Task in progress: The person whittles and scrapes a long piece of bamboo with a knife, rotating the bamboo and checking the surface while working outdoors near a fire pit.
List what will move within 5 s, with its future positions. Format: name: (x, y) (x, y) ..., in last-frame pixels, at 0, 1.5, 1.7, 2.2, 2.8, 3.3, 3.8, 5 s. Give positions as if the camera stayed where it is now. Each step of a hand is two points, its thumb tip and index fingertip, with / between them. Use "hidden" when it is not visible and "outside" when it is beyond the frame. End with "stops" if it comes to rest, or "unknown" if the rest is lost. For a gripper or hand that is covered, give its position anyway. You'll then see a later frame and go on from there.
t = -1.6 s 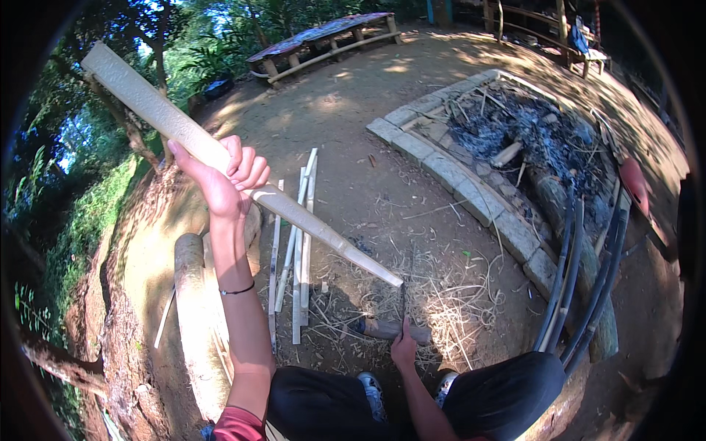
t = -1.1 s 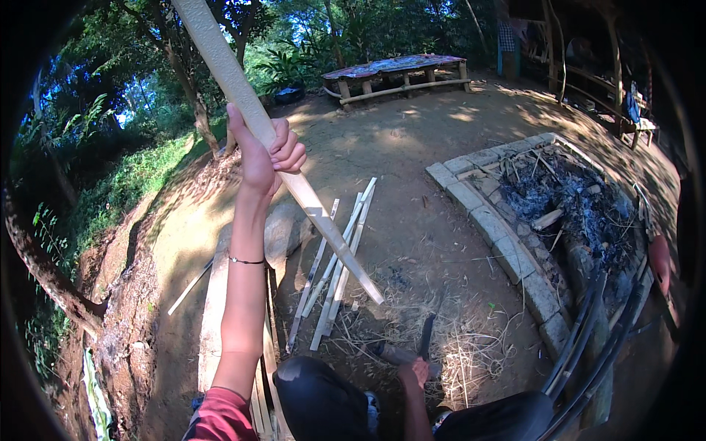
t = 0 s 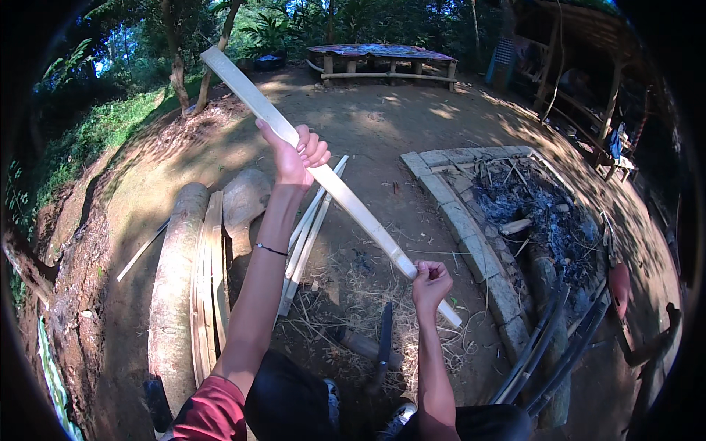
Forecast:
bamboo strip with dark outer skin: (329, 182) (383, 206) (384, 213) (395, 234) (399, 292) (430, 329) (505, 408) (533, 405)
left hand: (254, 120)/(293, 150) (316, 146)/(356, 176) (321, 147)/(356, 178) (303, 144)/(338, 156) (312, 203)/(317, 206) (258, 207)/(260, 202) (309, 224)/(310, 235) (349, 310)/(344, 322)
right hand: (421, 262)/(419, 265) (457, 238)/(451, 241) (440, 265)/(438, 264) (435, 301)/(422, 306) (452, 327)/(437, 335) (455, 348)/(450, 352) (491, 425)/(502, 427) (514, 428)/(508, 429)

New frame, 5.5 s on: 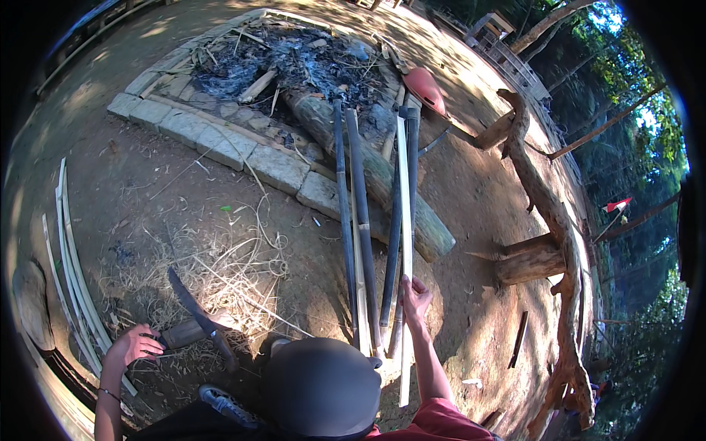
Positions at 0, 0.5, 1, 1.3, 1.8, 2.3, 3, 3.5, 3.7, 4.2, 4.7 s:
bamboo strip with dark outer skin: (407, 254) (400, 252) (412, 231) (407, 220) (405, 237) stops
left hand: (145, 328)/(153, 335) (147, 327)/(155, 336) (147, 329)/(157, 340) (152, 335)/(161, 346) (154, 340)/(162, 347) (139, 329)/(157, 338) (145, 329)/(158, 339) (150, 328)/(164, 338) (152, 330)/(167, 340) (150, 326)/(165, 337) (160, 316)/(169, 326)
right hand: (406, 277)/(404, 278) (399, 277)/(406, 270) (403, 259)/(412, 257) (395, 251)/(412, 245) (435, 284)/(441, 273) (394, 341)/(401, 339) (385, 360)/(387, 362) (355, 385)/(357, 386) (349, 388)/(351, 381) (374, 291)/(406, 279) (365, 281)/(408, 277)

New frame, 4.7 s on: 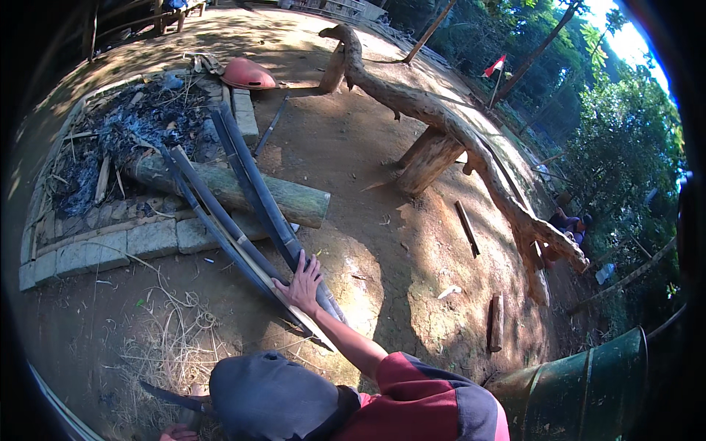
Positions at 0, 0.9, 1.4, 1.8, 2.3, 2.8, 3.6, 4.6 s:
long pale bamboo strip: hidden hidden hidden hidden hidden hidden (71, 326) (73, 284)
left hand: (165, 424)/(178, 426) outside outside outside outside (105, 440)/(102, 429) (124, 402)/(122, 380) (157, 435)/(173, 440)
right hand: (275, 279)/(306, 250) (190, 334)/(181, 330) (199, 296)/(200, 299) (192, 307)/(197, 306) (193, 331)/(194, 325) (162, 363)/(151, 356) (73, 367)/(73, 361) (34, 322)/(35, 314)

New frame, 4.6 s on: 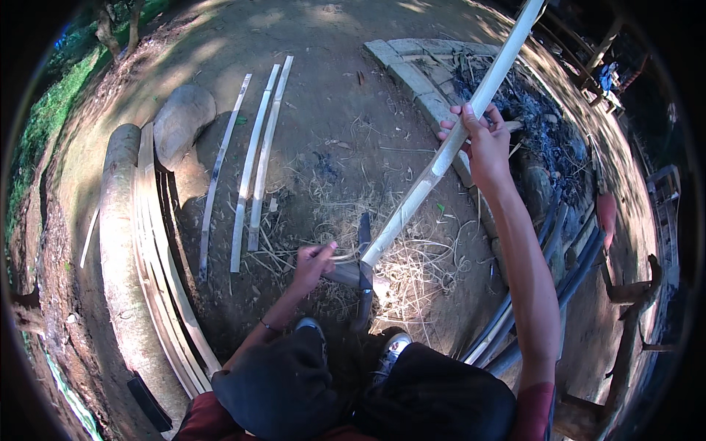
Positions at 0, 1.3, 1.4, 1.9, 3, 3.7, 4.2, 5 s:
long pale bamboo strip: (458, 138) (452, 159) (452, 159) (436, 165) (241, 88) (258, 79) (299, 68) (250, 139)
machete with wooden handle: (365, 270) (365, 270) (365, 270) (365, 270) (361, 268) (401, 253) (440, 218) (331, 233)
left hand: (328, 241)/(326, 261) (395, 248)/(398, 244) (393, 248)/(395, 248) (385, 228)/(385, 199) outside/(244, 21) (252, 54)/(294, 86) (302, 60)/(325, 91) (269, 130)/(299, 145)
right hand: (464, 103)/(464, 104) (456, 155)/(456, 149) (457, 155)/(457, 150) (440, 169)/(438, 159) (358, 306)/(378, 297) (405, 271)/(408, 266) (446, 239)/(443, 232) (334, 252)/(338, 247)

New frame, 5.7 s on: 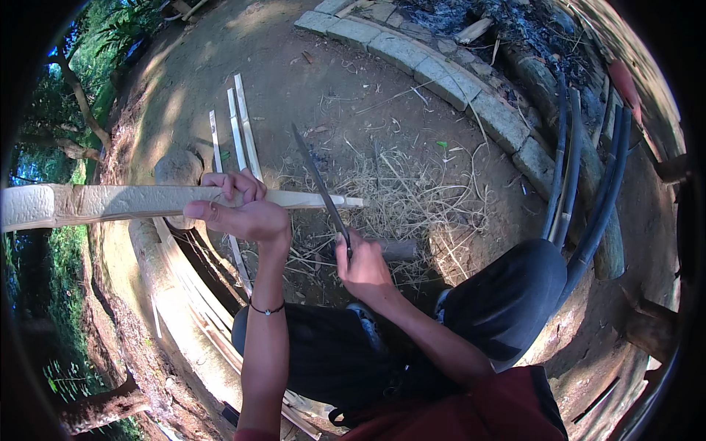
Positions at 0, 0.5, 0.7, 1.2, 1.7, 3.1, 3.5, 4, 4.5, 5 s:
long pale bamboo strip: (204, 200) (203, 201) (200, 209) (194, 199) (165, 203) (189, 164) (188, 153) (176, 178) (182, 195) (186, 196)
machete with wooden handle: (331, 207) (322, 224) (354, 226) (370, 221) (346, 229) (336, 225) (314, 212) (306, 217) (311, 222) (336, 225)
left hand: (183, 213)/(224, 185) (177, 213)/(223, 192) (179, 222)/(222, 194) (196, 214)/(236, 184) (170, 218)/(210, 196) (197, 197)/(239, 193) (177, 183)/(236, 172) (164, 204)/(226, 187) (161, 216)/(224, 200) (161, 223)/(227, 205)
right hand: (340, 242)/(343, 240) (328, 252)/(333, 251) (355, 252)/(360, 252) (366, 244)/(370, 249) (352, 254)/(356, 259) (339, 257)/(344, 261) (320, 251)/(327, 264) (314, 252)/(319, 265) (314, 253)/(318, 261) (336, 247)/(341, 256)

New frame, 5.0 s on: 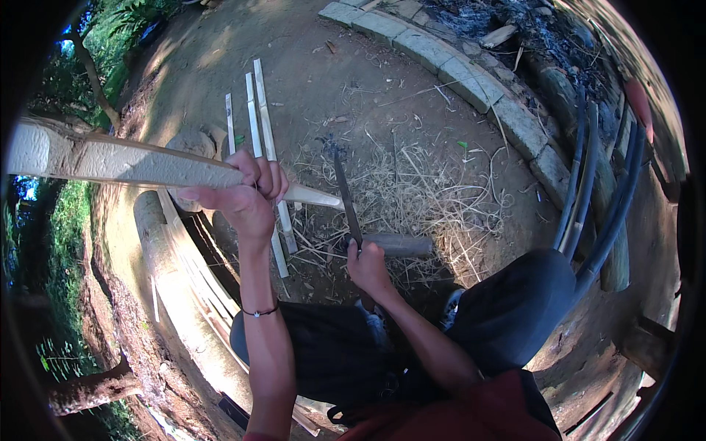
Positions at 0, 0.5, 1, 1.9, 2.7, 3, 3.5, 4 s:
long pale bamboo strip: (204, 173) (205, 173) (193, 202) (209, 190) (191, 197) (170, 219) (181, 185) (188, 177)
machete with wooden handle: (351, 217) (350, 222) (323, 229) (323, 229) (329, 235) (332, 237) (422, 323) (410, 310)
left hand: (175, 201)/(248, 186) (178, 197)/(246, 173) (159, 222)/(206, 194) (184, 212)/(230, 178) (145, 202)/(197, 194) (117, 232)/(175, 214) (74, 145)/(138, 151) (41, 122)/(108, 127)
right hand: (351, 239)/(355, 250) (350, 240)/(352, 249) (328, 258)/(332, 266) (328, 258)/(332, 268) (335, 261)/(336, 268) (340, 268)/(344, 277) (425, 332)/(423, 344) (409, 314)/(406, 323)

